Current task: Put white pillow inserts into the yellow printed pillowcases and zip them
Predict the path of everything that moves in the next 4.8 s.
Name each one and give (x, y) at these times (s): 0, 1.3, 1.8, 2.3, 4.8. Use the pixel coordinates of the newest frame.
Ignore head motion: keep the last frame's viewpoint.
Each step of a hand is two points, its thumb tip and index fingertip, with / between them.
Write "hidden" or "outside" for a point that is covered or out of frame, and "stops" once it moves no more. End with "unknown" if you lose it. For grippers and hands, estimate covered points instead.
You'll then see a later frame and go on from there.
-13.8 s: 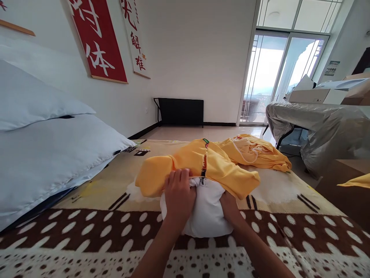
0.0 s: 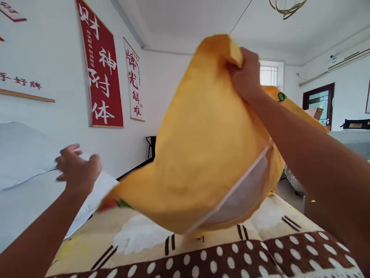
yellow printed pillowcase: (202, 147) (188, 195) (178, 187) (167, 180) hidden
white pillow insert: (237, 197) (218, 231) (207, 225) (197, 219) hidden
left hand: (107, 153)/(89, 142) (162, 138)/(159, 134) unknown
right hand: (229, 71)/(227, 72) (242, 157)/(241, 158) unknown

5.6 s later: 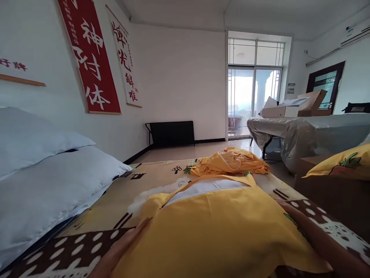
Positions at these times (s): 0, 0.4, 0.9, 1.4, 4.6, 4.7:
yellow printed pillowcase: (211, 228) (198, 231) (203, 235) (192, 218) (198, 214) (197, 217)
white pillow insert: (208, 189) (195, 182) (206, 196) (175, 212) hidden (183, 231)
left hand: (148, 219)/(147, 228) (126, 210)/(126, 222) (183, 206)/(186, 207) (227, 212)/(225, 218) unknown

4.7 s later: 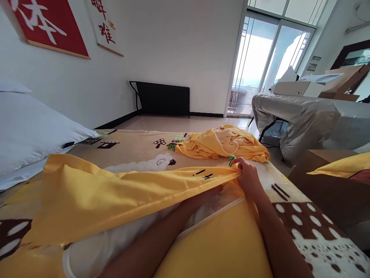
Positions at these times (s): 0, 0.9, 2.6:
right hand: (243, 176)/(234, 167) (237, 173)/(229, 166) (234, 178)/(227, 169)

